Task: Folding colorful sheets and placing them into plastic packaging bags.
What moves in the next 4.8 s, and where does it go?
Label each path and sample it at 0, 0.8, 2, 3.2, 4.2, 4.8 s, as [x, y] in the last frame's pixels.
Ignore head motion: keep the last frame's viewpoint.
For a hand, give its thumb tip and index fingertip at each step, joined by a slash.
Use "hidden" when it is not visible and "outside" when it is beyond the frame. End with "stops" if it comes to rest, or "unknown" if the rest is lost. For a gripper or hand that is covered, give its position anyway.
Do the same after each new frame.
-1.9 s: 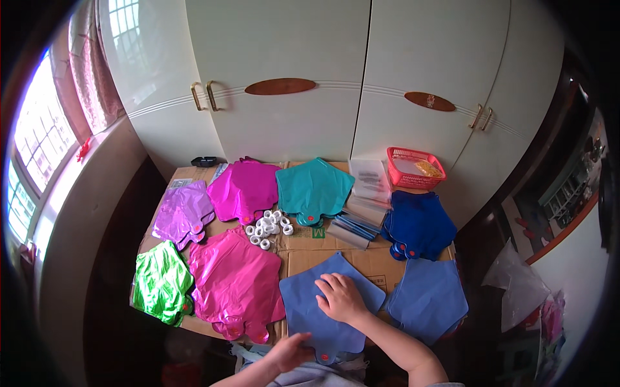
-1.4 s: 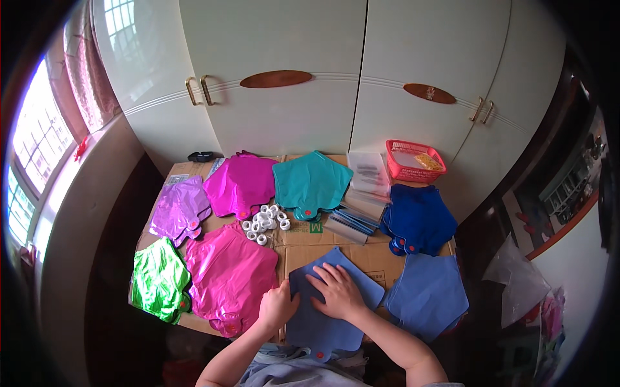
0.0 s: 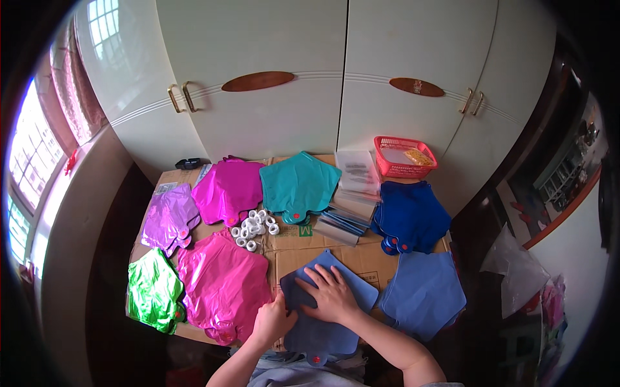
left hand: [295, 311]/[283, 304] [313, 323]/[307, 316] [303, 321]/[310, 287] [302, 324]/[314, 290] [307, 294]/[313, 265] [306, 271]/[300, 269]
right hand: [304, 306]/[300, 279] [316, 293]/[315, 277] [322, 285]/[325, 282] [324, 286]/[327, 276] [315, 324]/[321, 299] unknown

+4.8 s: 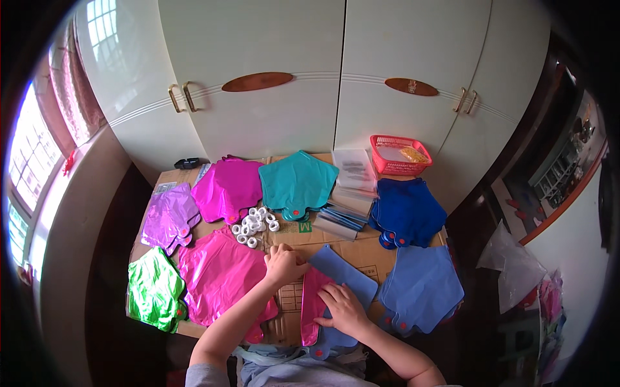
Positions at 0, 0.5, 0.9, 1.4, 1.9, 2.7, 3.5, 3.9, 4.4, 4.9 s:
stack of blue and pink foil sheets: [328, 300] [322, 286] [320, 286] [319, 287] [322, 285] [321, 288] [323, 287] [323, 287] [314, 283] [314, 284]
left hand: [305, 266]/[299, 265] [293, 253]/[288, 247] [295, 302]/[299, 281] [302, 332]/[306, 283] [303, 327]/[308, 282] [304, 321]/[312, 268] [306, 323]/[315, 271] [308, 326]/[316, 274] [308, 324]/[313, 278] [307, 284]/[300, 276]

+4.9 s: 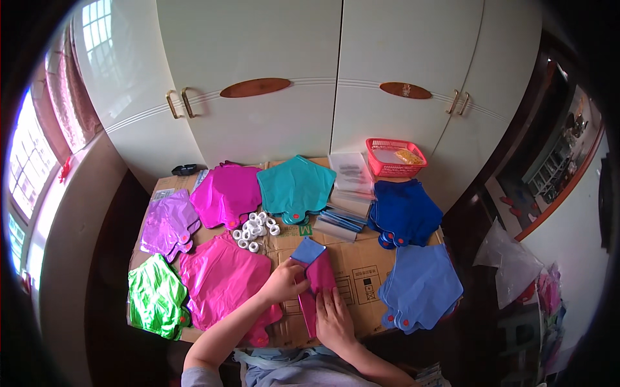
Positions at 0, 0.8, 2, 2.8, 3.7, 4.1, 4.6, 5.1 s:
left hand: [309, 286]/[302, 279] [300, 272]/[297, 269] [300, 270]/[296, 266] [300, 271]/[295, 266] [300, 273]/[296, 269] [300, 268]/[297, 260] [322, 295]/[329, 283] [321, 276]/[322, 256]
right hand: [319, 316]/[321, 295] [319, 319]/[322, 301] [315, 321]/[316, 303] [316, 320]/[317, 304] stops

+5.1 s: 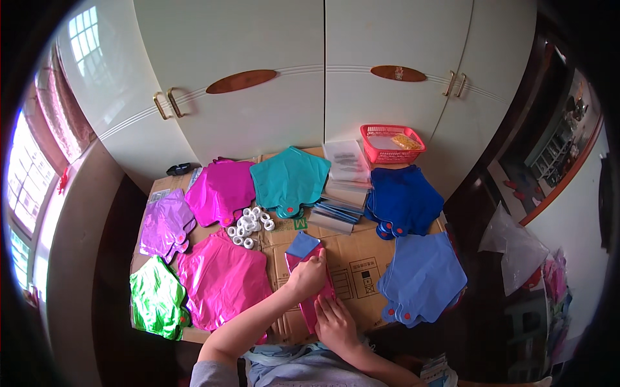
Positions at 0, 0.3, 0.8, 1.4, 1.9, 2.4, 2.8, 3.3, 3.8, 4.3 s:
left hand: [319, 269]/[320, 249] [318, 260]/[315, 238] [322, 264]/[319, 235] [320, 272]/[319, 241] [321, 271]/[319, 243] [320, 272]/[318, 246] [296, 259]/[289, 235] [307, 289]/[295, 277] [304, 289]/[293, 283] [304, 291]/[295, 285]
right hand: [319, 320]/[318, 303] [318, 321]/[318, 303] [336, 335]/[336, 319] [334, 287]/[333, 278] [348, 318]/[340, 308] [329, 315]/[325, 307] [328, 314]/[320, 300] [327, 311]/[317, 295] [324, 307]/[315, 292] [327, 304]/[322, 290]

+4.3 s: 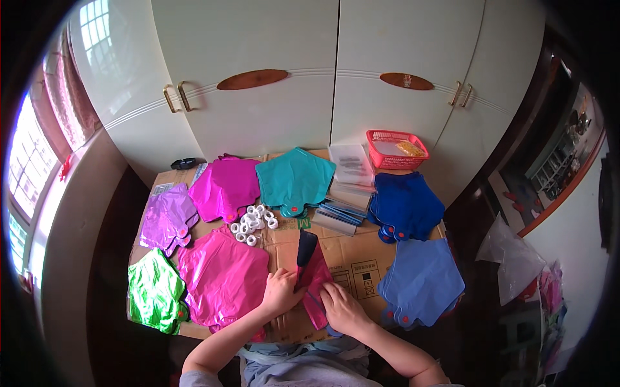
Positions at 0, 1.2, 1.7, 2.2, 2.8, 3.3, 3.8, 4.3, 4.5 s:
stack of blue and pink foil sheets: [314, 282] [314, 284] [317, 294] [312, 281] [313, 285] [324, 302] [330, 306] stops
left hand: [305, 290]/[296, 284] [308, 290]/[302, 282] [303, 294]/[305, 288] [306, 289]/[291, 284] [301, 291]/[296, 283] [301, 299]/[309, 292] [303, 305]/[312, 291] stops
right hand: [327, 304]/[322, 290] [330, 304]/[327, 287] [330, 304]/[328, 286] [329, 306]/[326, 287] [330, 305]/[327, 285] [325, 310]/[326, 286] [349, 305]/[338, 290] [332, 291]/[321, 285] [333, 293]/[321, 285]

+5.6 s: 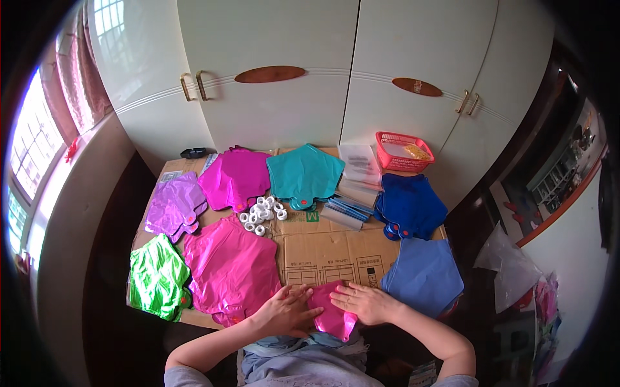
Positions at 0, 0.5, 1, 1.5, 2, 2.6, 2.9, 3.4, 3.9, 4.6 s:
stack of blue and pink foil sheets: [331, 310] [335, 327] [323, 301] [322, 300] [320, 301] [323, 301] [323, 291] [323, 292] [324, 295] [329, 300]
left hand: [307, 335]/[324, 307] [311, 336]/[323, 325] [306, 301]/[301, 306] [305, 301]/[298, 306] [305, 302]/[299, 305] [303, 293]/[303, 292] [304, 282]/[302, 279] [305, 282]/[301, 279] [305, 285]/[302, 281] [300, 300]/[303, 295]
right hand: [352, 311]/[332, 299] [349, 330]/[339, 322] [341, 299]/[336, 299] [340, 295]/[338, 291] [334, 302]/[336, 297] [336, 293]/[337, 291] [336, 277]/[335, 275] [331, 278]/[334, 277] [334, 278]/[334, 272] [341, 277]/[336, 275]

